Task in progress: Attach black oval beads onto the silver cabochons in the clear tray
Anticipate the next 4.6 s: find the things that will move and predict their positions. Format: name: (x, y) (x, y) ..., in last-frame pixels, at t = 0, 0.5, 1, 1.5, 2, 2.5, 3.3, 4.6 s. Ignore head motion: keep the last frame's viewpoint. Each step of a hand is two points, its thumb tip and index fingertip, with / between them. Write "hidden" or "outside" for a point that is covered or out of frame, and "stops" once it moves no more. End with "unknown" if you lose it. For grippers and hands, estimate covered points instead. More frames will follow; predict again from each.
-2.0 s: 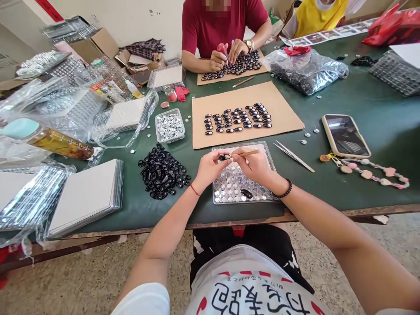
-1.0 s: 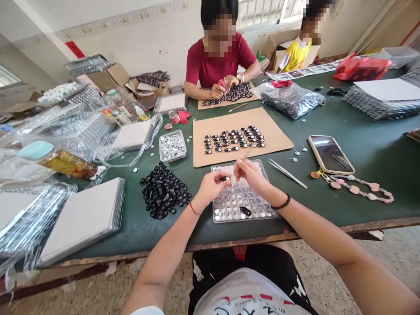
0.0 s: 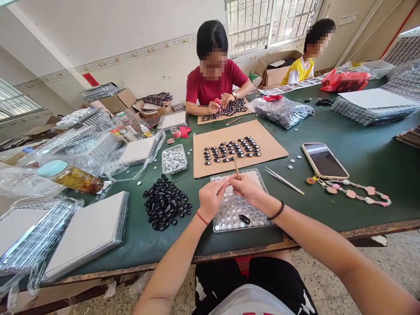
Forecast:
wooden picker stick: (236, 168) (236, 169) (267, 134) (269, 145) (267, 146) (237, 179) (240, 180) (252, 169)
black oval bead: (228, 181) (224, 181) (255, 144) (266, 151) (264, 154) stops
black oval bead: hidden hidden (189, 180) (189, 179) (204, 177) (210, 181) (220, 188) (214, 182)
left hand: (227, 185)/(229, 179) (220, 182)/(220, 181) (179, 174)/(180, 175) (188, 176)/(187, 173) (201, 173)/(204, 170) (210, 175)/(212, 174) (226, 185)/(228, 188) (217, 176)/(217, 179)
right hand: (227, 182)/(227, 184) (225, 180)/(225, 181) (257, 147)/(256, 146) (270, 149)/(267, 150) (267, 147)/(268, 150) (232, 185)/(237, 190) (235, 184)/(234, 186) (245, 170)/(240, 175)

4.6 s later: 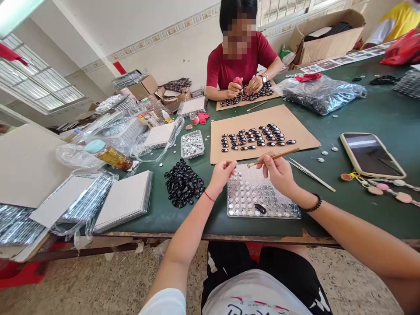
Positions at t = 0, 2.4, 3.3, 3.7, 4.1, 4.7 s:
wooden picker stick: (274, 157) (263, 165) (266, 152) (265, 151) (261, 138) (224, 126)
black oval bead: (231, 168) (248, 173) (252, 160) (251, 161) (247, 147) (225, 133)
handful of black oval beads: hidden (185, 172) (184, 164) (182, 162) (181, 171) (183, 172)
left hand: (234, 163)/(234, 166) (208, 178)/(197, 169) (188, 161)/(185, 159) (187, 161)/(184, 158) (179, 161)/(184, 160) (184, 166)/(186, 160)
right hand: (266, 158)/(259, 163) (252, 173)/(252, 171) (254, 161)/(255, 159) (254, 160)/(255, 159) (249, 146)/(250, 145) (224, 130)/(227, 130)

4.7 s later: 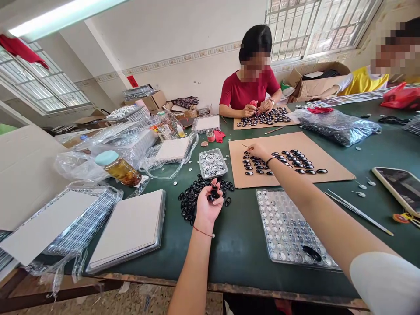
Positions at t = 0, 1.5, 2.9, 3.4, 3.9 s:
wooden picker stick: (246, 146) (292, 194) (323, 185) (320, 189) (311, 199)
black oval bead: hidden (270, 200) (260, 191) (267, 197) (272, 198)
left hand: (213, 188)/(215, 182) (283, 200)/(280, 198) (268, 183)/(267, 184) (282, 195)/(278, 196) (286, 204)/(281, 195)
right hand: (247, 150)/(248, 151) (288, 198)/(285, 199) (320, 183)/(309, 185) (312, 187)/(304, 186) (302, 200)/(293, 201)

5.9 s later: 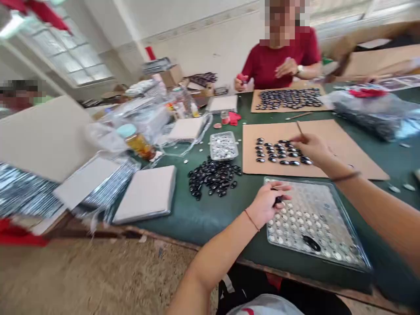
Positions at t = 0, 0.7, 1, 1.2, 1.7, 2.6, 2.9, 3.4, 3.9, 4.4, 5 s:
wooden picker stick: (301, 132) (279, 126) (297, 153) (291, 164) (309, 179) (324, 192) (325, 192) (320, 194) (334, 189) (348, 189) (361, 188)
handful of black oval beads: (278, 200) (284, 201) (268, 186) (265, 186) hidden hidden hidden hidden hidden hidden hidden
black oval bead: (291, 143) (279, 135) hidden hidden hidden hidden hidden hidden hidden hidden hidden
black oval bead: hidden hidden hidden hidden (279, 184) (274, 182) (267, 175) (277, 186) (271, 181) (280, 186) (249, 154)
left hand: (288, 194)/(284, 185) (298, 189)/(295, 192) (275, 171)/(272, 172) (273, 171)/(269, 172) (294, 186)/(294, 182) (288, 183)/(285, 185) (281, 175)/(279, 176) (292, 187)/(289, 185) (285, 182)/(281, 187) (299, 189)/(295, 181) (260, 157)/(251, 149)
right hand: (289, 140)/(288, 138) (278, 133)/(278, 137) (291, 153)/(285, 164) (282, 167)/(281, 171) (298, 182)/(297, 186) (308, 190)/(302, 188) (310, 189)/(305, 188) (305, 193)/(302, 193) (316, 186)/(312, 189) (325, 187)/(319, 189) (339, 183)/(331, 187)

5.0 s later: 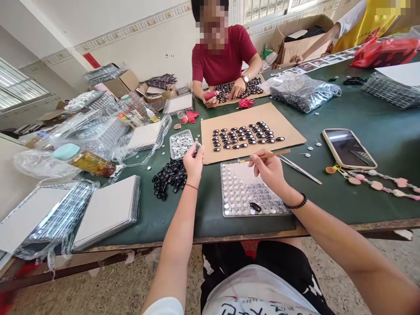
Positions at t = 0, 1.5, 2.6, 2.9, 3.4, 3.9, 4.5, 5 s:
wooden picker stick: (268, 156) (252, 168) (263, 165) (254, 169) (252, 170) (250, 166) (240, 162) (247, 141)
black oval bead: (196, 150) (225, 172) (227, 172) (230, 171) (231, 171) (226, 170) (229, 172) (241, 152)
left hand: (204, 150)/(200, 144) (231, 170)/(234, 170) (236, 172)/(235, 170) (238, 175)/(238, 168) (240, 175)/(238, 168) (235, 170)/(238, 169) (238, 169)/(235, 171) (224, 168)/(222, 166)
right hand: (254, 156)/(253, 160) (242, 168)/(242, 170) (249, 164)/(248, 168) (244, 171)/(243, 173) (243, 171)/(241, 172) (241, 167)/(241, 172) (236, 171)/(235, 168) (240, 150)/(240, 150)

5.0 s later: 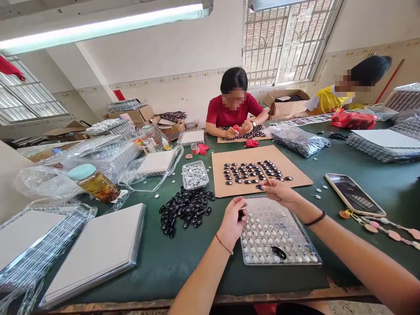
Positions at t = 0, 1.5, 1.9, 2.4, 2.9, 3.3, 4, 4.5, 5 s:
wooden picker stick: (266, 177) (245, 192) (268, 193) (273, 197) (272, 199) (275, 192) (289, 184) (289, 197) (283, 203)
handful of black oval beads: (241, 214) (228, 202) hidden hidden hidden hidden hidden hidden hidden
black oval bead: hidden (226, 197) (239, 201) (248, 206) (245, 205) (237, 199) (218, 188) (253, 205) (254, 206)
left hand: (247, 203)/(244, 200) (229, 189)/(227, 192) (250, 197)/(248, 199) (257, 204)/(256, 211) (254, 202)/(252, 208) (250, 196)/(247, 198) (219, 181)/(222, 182) (261, 208)/(259, 203) (264, 211)/(260, 204)
right hand: (260, 185)/(258, 185) (243, 192)/(244, 198) (263, 194)/(262, 198) (265, 198)/(267, 203) (266, 200)/(264, 204) (271, 192)/(268, 198) (289, 179)/(282, 185) (280, 197)/(274, 202) (274, 204)/(271, 206)

